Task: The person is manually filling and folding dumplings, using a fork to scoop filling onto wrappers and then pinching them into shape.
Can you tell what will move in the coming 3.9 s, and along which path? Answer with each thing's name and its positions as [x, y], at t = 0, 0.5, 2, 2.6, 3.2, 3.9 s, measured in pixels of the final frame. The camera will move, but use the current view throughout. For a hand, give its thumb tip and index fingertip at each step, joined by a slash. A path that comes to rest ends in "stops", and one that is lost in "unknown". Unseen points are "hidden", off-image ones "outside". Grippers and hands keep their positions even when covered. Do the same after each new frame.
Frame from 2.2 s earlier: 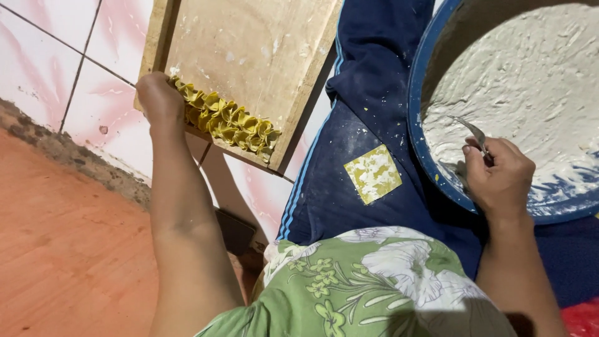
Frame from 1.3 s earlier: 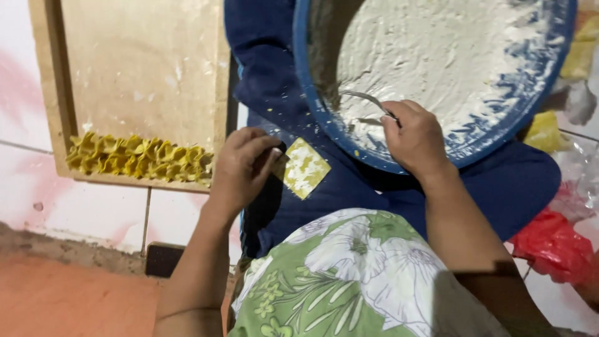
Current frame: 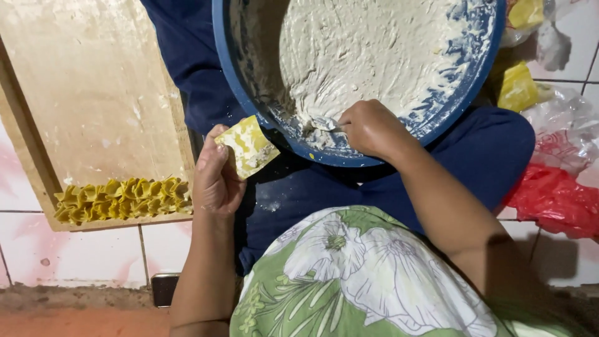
metal fork: [335, 125] [345, 117] [322, 106] [303, 116] [305, 109] [340, 112]
flour-dusted yellow dumpling wrapper: [247, 147] [246, 144] [250, 125] [270, 113] [255, 104] [313, 120]
left hand: [224, 146]/[226, 131] [222, 143]/[227, 122] [239, 133]/[235, 135] [243, 111]/[259, 105] [227, 103]/[244, 94] [289, 98]/[315, 107]
right hand: [352, 128]/[346, 135] [361, 119]/[353, 123] [338, 117]/[329, 110] [323, 123]/[316, 120] [330, 113]/[324, 112] [335, 114]/[341, 110]

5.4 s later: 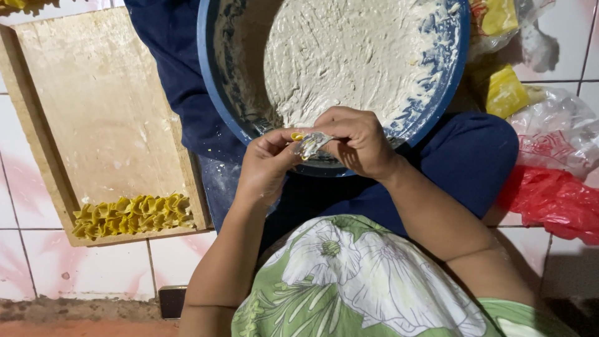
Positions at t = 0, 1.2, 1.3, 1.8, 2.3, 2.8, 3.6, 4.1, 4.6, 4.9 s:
metal fork: [320, 140] [340, 102] [342, 103] [336, 118] [336, 125] [336, 114] [315, 109] [317, 111] [317, 114] [311, 125]
flour-dusted yellow dumpling wrapper: [301, 143] [305, 137] [305, 137] [309, 134] [319, 137] [301, 132] [153, 180] [178, 186] hidden hidden
left hand: [309, 143]/[307, 131] [293, 140]/[296, 125] [295, 140]/[296, 125] [302, 139]/[299, 123] [306, 144]/[309, 122] [297, 139]/[294, 113] [150, 180]/[145, 180] [179, 187]/[171, 189] [211, 196]/[191, 183] [206, 194]/[186, 181]
right hand: [308, 141]/[306, 132] [321, 119]/[321, 125] [320, 122]/[320, 123] [310, 151]/[321, 121] [330, 131]/[328, 133] [324, 128]/[324, 119] [314, 119]/[317, 117] [319, 124]/[320, 121] [321, 125]/[325, 122] [324, 132]/[322, 129]

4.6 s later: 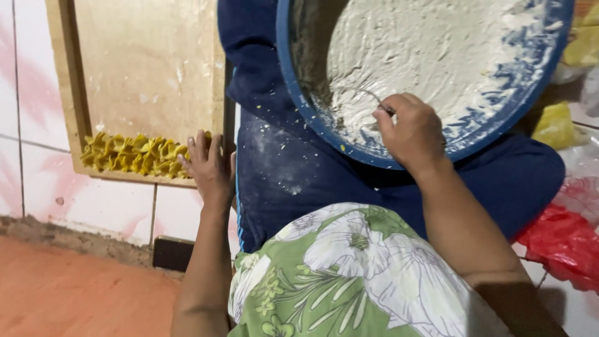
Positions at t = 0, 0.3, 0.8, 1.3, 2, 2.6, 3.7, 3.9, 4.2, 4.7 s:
metal fork: [376, 98] [371, 107] [369, 113] [370, 121] [382, 126] [393, 64] outside [359, 3] [340, 4] outside
blue basin of filling: [424, 45] [424, 45] [424, 45] [424, 45] [439, 38] [440, 0] outside outside outside outside
wooden tray with a row of dumplings: [145, 75] [145, 75] [141, 61] [115, 49] [116, 31] [118, 10] stops
left hand: [234, 156]/[219, 137] [228, 153]/[213, 134] [228, 140]/[214, 129] [205, 122]/[191, 110] [207, 107]/[190, 91] [201, 104]/[192, 91] [208, 113]/[192, 87] [209, 115]/[197, 89] [206, 119]/[200, 93] [196, 118]/[194, 92]
right hand: [378, 110]/[381, 109] [382, 118]/[380, 114] [379, 124]/[379, 120] [384, 131]/[382, 126] [395, 132]/[393, 130] [403, 71]/[402, 74] [371, 12]/[377, 35] [373, 17]/[376, 29] outside/[359, 20] outside/[348, 10]

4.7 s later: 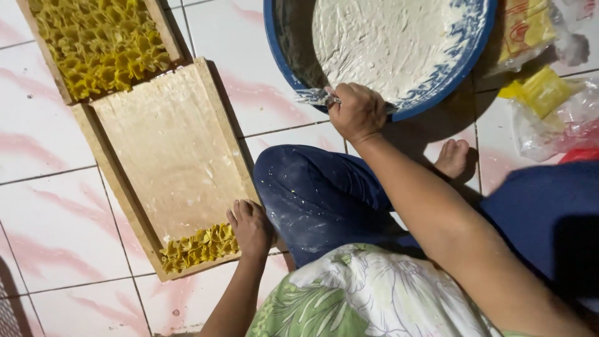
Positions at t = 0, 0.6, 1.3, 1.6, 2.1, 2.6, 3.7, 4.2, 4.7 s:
metal fork: [323, 97] [337, 130] [465, 114] [581, 81] [578, 76] [558, 104] [413, 170] [421, 183] [396, 185]
blue basin of filling: [379, 23] [387, 30] [386, 94] stops
stack of yellow wrappers: [545, 92] [545, 92] [545, 92] [545, 92] [546, 91] [499, 112] [315, 211] stops
left hand: [261, 219]/[251, 201] [262, 217]/[256, 202] [261, 208]/[254, 205] [259, 207]/[256, 207] [263, 211]/[252, 204] [246, 203]/[241, 190] [336, 227]/[326, 220] [333, 228]/[329, 226] [329, 219]/[324, 216]
right hand: [337, 95]/[340, 102] [345, 119]/[350, 119] [497, 129]/[477, 108] [572, 101]/[566, 97] [553, 100]/[564, 91] [508, 116]/[526, 105] [417, 168]/[420, 171] [429, 186]/[428, 184] [396, 197]/[395, 194]

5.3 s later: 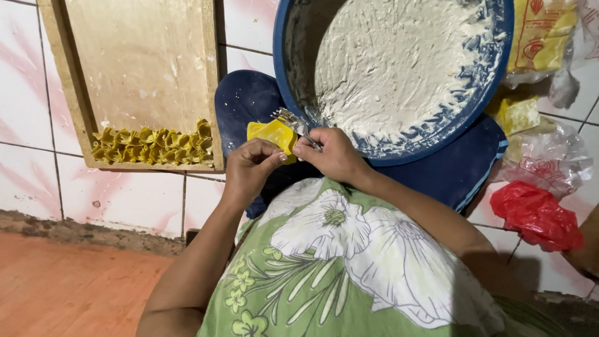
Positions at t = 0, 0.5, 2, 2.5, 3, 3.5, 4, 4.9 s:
metal fork: [301, 129] [300, 132] [359, 121] [366, 127] [369, 135] [352, 124] [355, 128] [358, 130]
yellow dumpling wrapper: [271, 135] [235, 124] [270, 140] [270, 139] [275, 134] [332, 120] [322, 119] [333, 140]
left hand: [285, 155]/[280, 154] [223, 130]/[224, 131] [265, 138]/[266, 126] [266, 136]/[265, 124] [267, 134]/[272, 124] [312, 107]/[327, 111] [299, 104]/[316, 109] [334, 111]/[353, 125]
right hand: [301, 150]/[303, 151] [303, 151]/[308, 154] [377, 126]/[367, 129] [376, 131]/[371, 135] [381, 139]/[375, 135] [370, 137]/[365, 126] [375, 141]/[371, 133] [355, 124]/[358, 126]

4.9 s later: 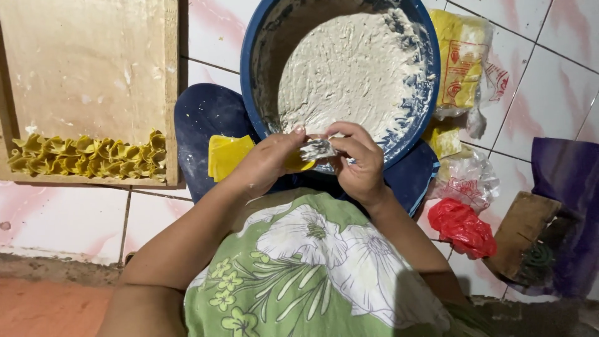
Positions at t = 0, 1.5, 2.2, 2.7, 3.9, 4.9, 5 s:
metal fork: [323, 148] [332, 164] [314, 152] [351, 131] [324, 133] [324, 125] [324, 127]
yellow dumpling wrapper: [299, 157] [311, 155] [302, 157] [313, 150] [314, 140] [141, 127] [133, 129]
left hand: [300, 130]/[316, 144] [312, 160]/[313, 149] [302, 157]/[306, 144] [300, 147]/[305, 138] [309, 150]/[312, 127] [143, 127]/[135, 126] [132, 130]/[124, 132]
right hand: [321, 142]/[323, 144] [308, 159]/[313, 151] [312, 145]/[305, 144] [335, 144]/[332, 143] [324, 135]/[321, 137] stops

